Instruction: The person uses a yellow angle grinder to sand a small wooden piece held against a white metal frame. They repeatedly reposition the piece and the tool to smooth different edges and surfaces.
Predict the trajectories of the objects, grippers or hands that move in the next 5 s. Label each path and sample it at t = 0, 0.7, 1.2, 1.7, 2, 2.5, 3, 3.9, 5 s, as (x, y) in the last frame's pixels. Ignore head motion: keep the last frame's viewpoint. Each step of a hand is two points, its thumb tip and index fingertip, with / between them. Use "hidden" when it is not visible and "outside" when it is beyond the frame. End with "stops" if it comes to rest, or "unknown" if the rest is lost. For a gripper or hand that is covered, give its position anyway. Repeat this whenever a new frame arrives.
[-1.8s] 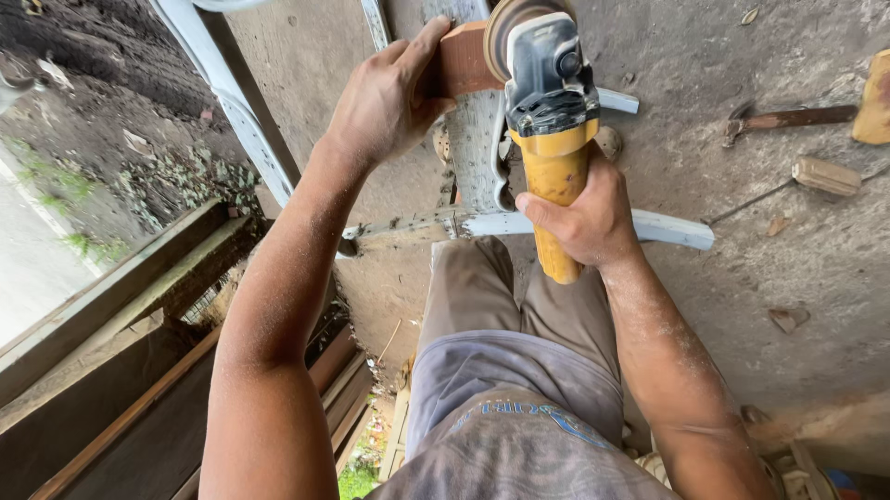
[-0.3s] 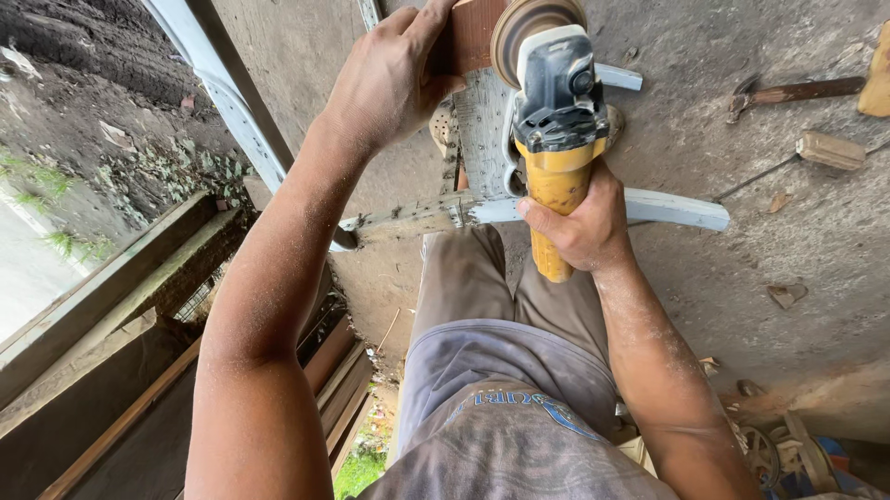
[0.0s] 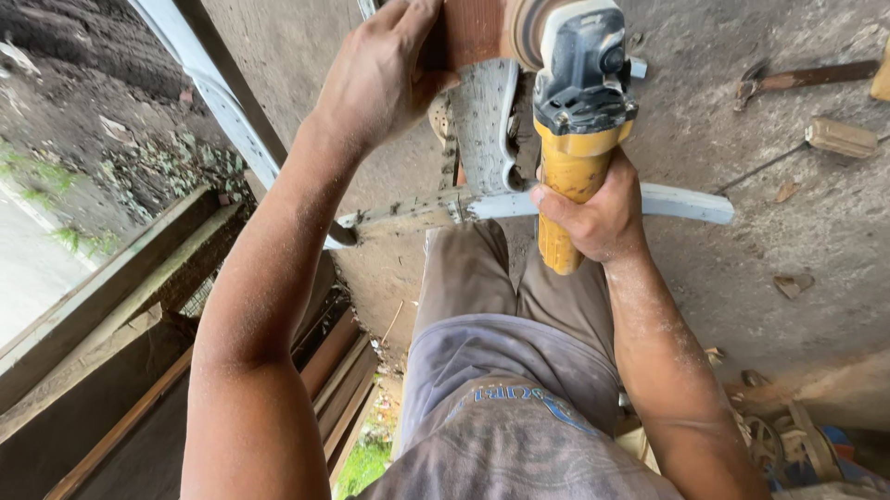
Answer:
yellow angle grinder: (578, 139) (596, 122) (574, 117) (609, 103) (620, 101) (584, 118) (612, 109) (572, 142) (617, 126)
left hand: (454, 76)/outside (449, 70)/(446, 7) (459, 71)/outside (446, 72)/outside (437, 72)/outside (451, 82)/outside (447, 87)/outside (443, 75)/(441, 0) (442, 81)/outside
right hand: (542, 189)/(557, 158) (556, 187)/(563, 152) (532, 170)/(553, 124) (574, 162)/(566, 132) (588, 167)/(574, 130) (537, 173)/(553, 137) (579, 173)/(571, 144) (535, 193)/(547, 157) (583, 187)/(575, 149)

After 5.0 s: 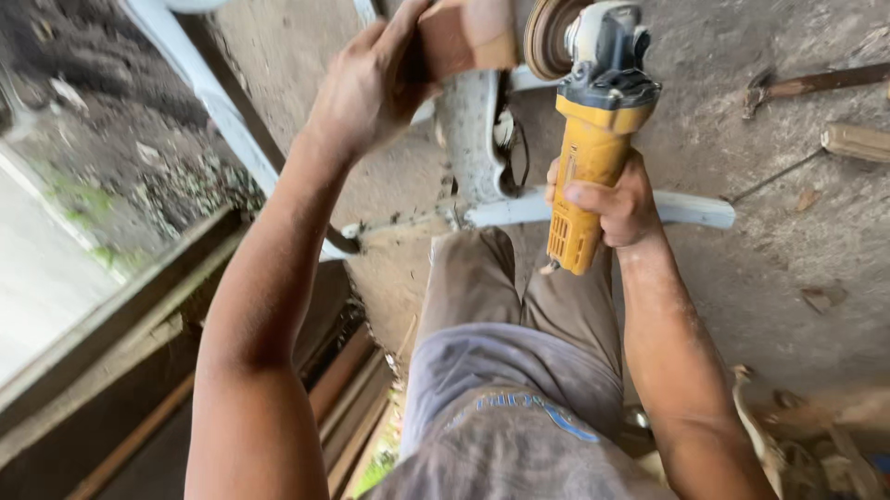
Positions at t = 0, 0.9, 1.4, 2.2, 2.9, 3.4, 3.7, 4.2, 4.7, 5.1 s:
yellow angle grinder: (599, 122) (576, 131) (560, 122) (565, 106) (542, 132) (541, 119) (548, 115) (560, 100) (526, 152) (545, 150)
curved reddish-brown wooden piece: (462, 37) (449, 49) (437, 48) (439, 48) (433, 54) (431, 49) (428, 50) (422, 52) (418, 58) (427, 57)
left hand: (426, 91)/outside (426, 104)/(406, 3) (418, 92)/(402, 19) (418, 103)/outside (414, 99)/(398, 18) (416, 102)/(395, 4) (407, 106)/(387, 1) (398, 103)/(377, 7) (404, 103)/(389, 11) (408, 105)/(390, 9)
right hand: (570, 185)/(560, 148) (552, 193)/(541, 163) (535, 190)/(536, 154) (529, 172)/(528, 140) (520, 199)/(525, 159) (503, 183)/(508, 155) (515, 182)/(517, 152) (550, 162)/(526, 124) (513, 217)/(513, 164) (514, 204)/(517, 165)

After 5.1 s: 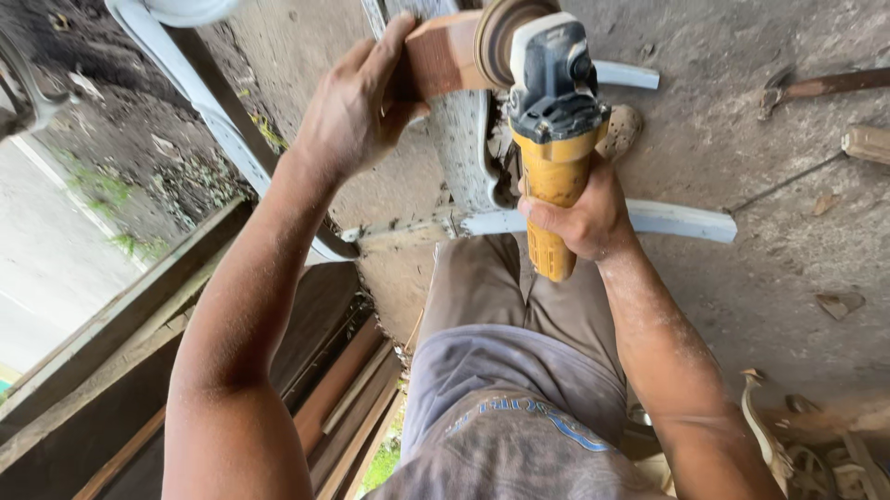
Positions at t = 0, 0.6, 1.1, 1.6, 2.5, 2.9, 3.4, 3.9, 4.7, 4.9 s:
yellow angle grinder: (558, 146) (586, 100) (582, 125) (539, 163) (596, 123) (545, 131) (571, 116) (577, 146) (594, 136) (574, 160)
curved reddish-brown wooden piece: (442, 54) (445, 54) (444, 43) (436, 60) (449, 50) (435, 56) (444, 62) (444, 78) (456, 65) (447, 73)
left hand: (423, 103)/(407, 6) (424, 104)/(405, 11) (416, 91)/(399, 13) (426, 100)/(407, 12) (418, 98)/(404, 8) (424, 107)/(405, 5) (420, 116)/(401, 19) (426, 114)/(405, 31) (433, 116)/(418, 35) (416, 117)/(404, 28)
right hand: (526, 200)/(529, 161) (573, 168)/(549, 142) (551, 187)/(543, 163) (515, 212)/(524, 173) (573, 190)/(561, 149) (516, 193)/(522, 159) (553, 180)/(535, 156) (566, 214)/(558, 179) (572, 207)/(552, 182) (552, 218)/(548, 184)

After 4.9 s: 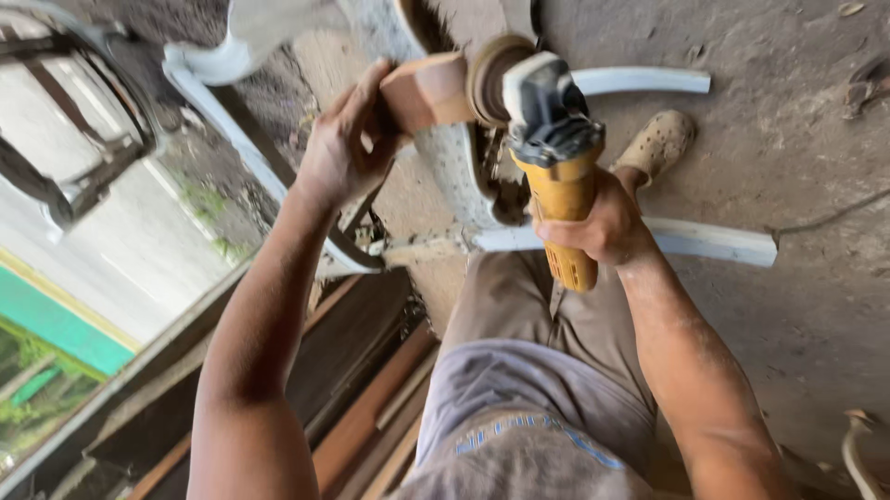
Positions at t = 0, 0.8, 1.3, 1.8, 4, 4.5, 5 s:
yellow angle grinder: (558, 167) (513, 155) (584, 110) (632, 113) (620, 191) (588, 180) (576, 158)
curved reddish-brown wooden piece: (424, 93) (416, 76) (430, 73) (406, 56) hidden hidden outside
left hand: (402, 136)/(378, 55) (410, 127)/(388, 42) (405, 127)/(370, 41) (568, 284)/(584, 273) unknown
right hand: (539, 226)/(535, 192) (499, 215)/(505, 160) (577, 168)/(552, 130) (611, 182)/(587, 144) (601, 232)/(582, 189) (570, 231)/(559, 184) (560, 215)/(551, 172)

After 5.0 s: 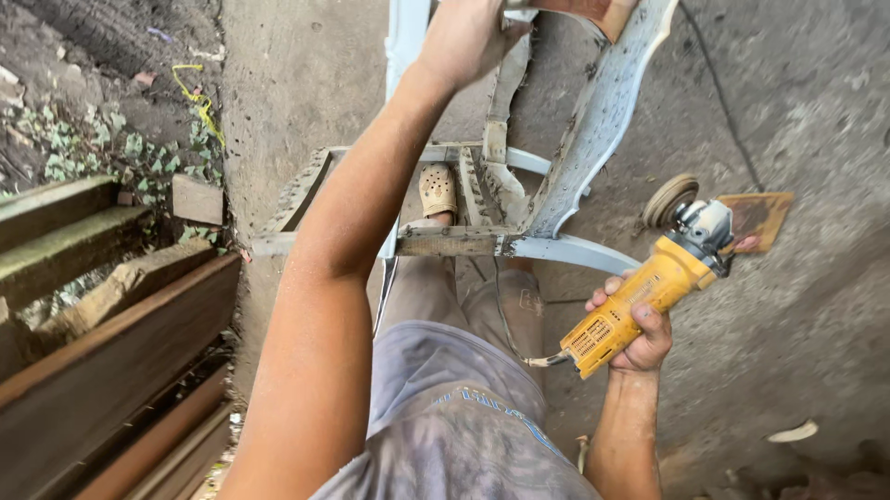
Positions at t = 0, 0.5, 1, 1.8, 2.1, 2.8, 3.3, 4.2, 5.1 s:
yellow angle grinder: (663, 278) (652, 291) (630, 250) (512, 256) (494, 265) (637, 315) (687, 380) (676, 390) (643, 391)
curved reddish-brown wooden piece: (584, 11) (575, 77) (575, 77) (575, 77) (575, 77) (575, 77) (575, 77) (575, 77) (548, 147)
left hand: (520, 35)/outside (360, 261)/(354, 239) (354, 319)/(342, 305) (306, 390)/(300, 388) (328, 392)/(323, 389) (302, 355)/(296, 345) (354, 282)/(346, 259) (464, 156)/(471, 131) (537, 127)/(564, 136)
right hand: (642, 311)/(628, 276) (630, 313)/(624, 284) (612, 271)/(601, 253) (485, 248)/(489, 247) (470, 264)/(474, 255) (611, 335)/(603, 302) (681, 380)/(669, 354) (666, 391)/(656, 369) (635, 395)/(626, 378)

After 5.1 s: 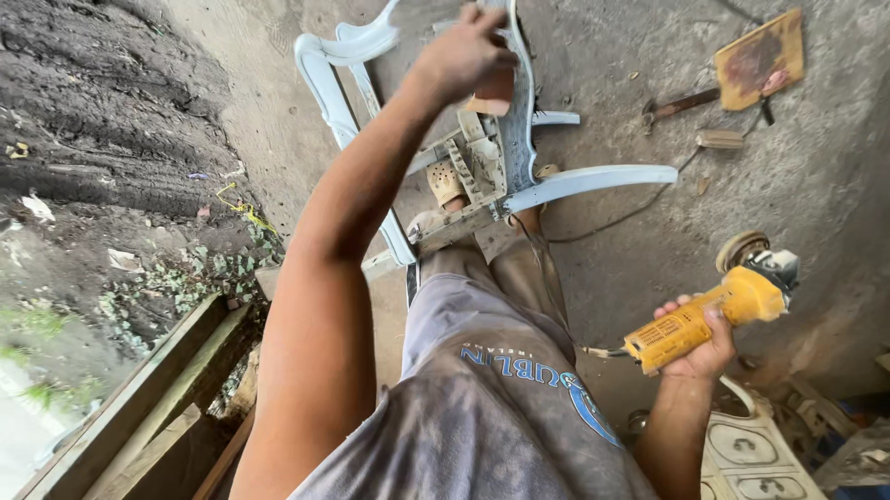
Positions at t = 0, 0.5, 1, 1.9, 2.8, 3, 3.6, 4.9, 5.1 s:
yellow angle grinder: (723, 308) (698, 255) (623, 220) (630, 192) (617, 188) (623, 202) (621, 190) (612, 186) (633, 186)
curved reddish-brown wooden piece: (492, 86) (504, 139) (504, 139) (553, 139) (541, 141) (549, 134) stops
left hand: (489, 67)/(522, 64) (545, 222)/(578, 177) (562, 339)/(598, 298) (510, 168)/(525, 111) (500, 170)/(518, 115) stops
right hand: (714, 316)/(699, 300) (670, 277)/(665, 248) (598, 256)/(585, 240) (615, 245)/(602, 221) (605, 241)/(591, 221) (611, 249)/(597, 218) (597, 232)/(598, 204) (586, 230)/(588, 209) (608, 230)/(601, 207)

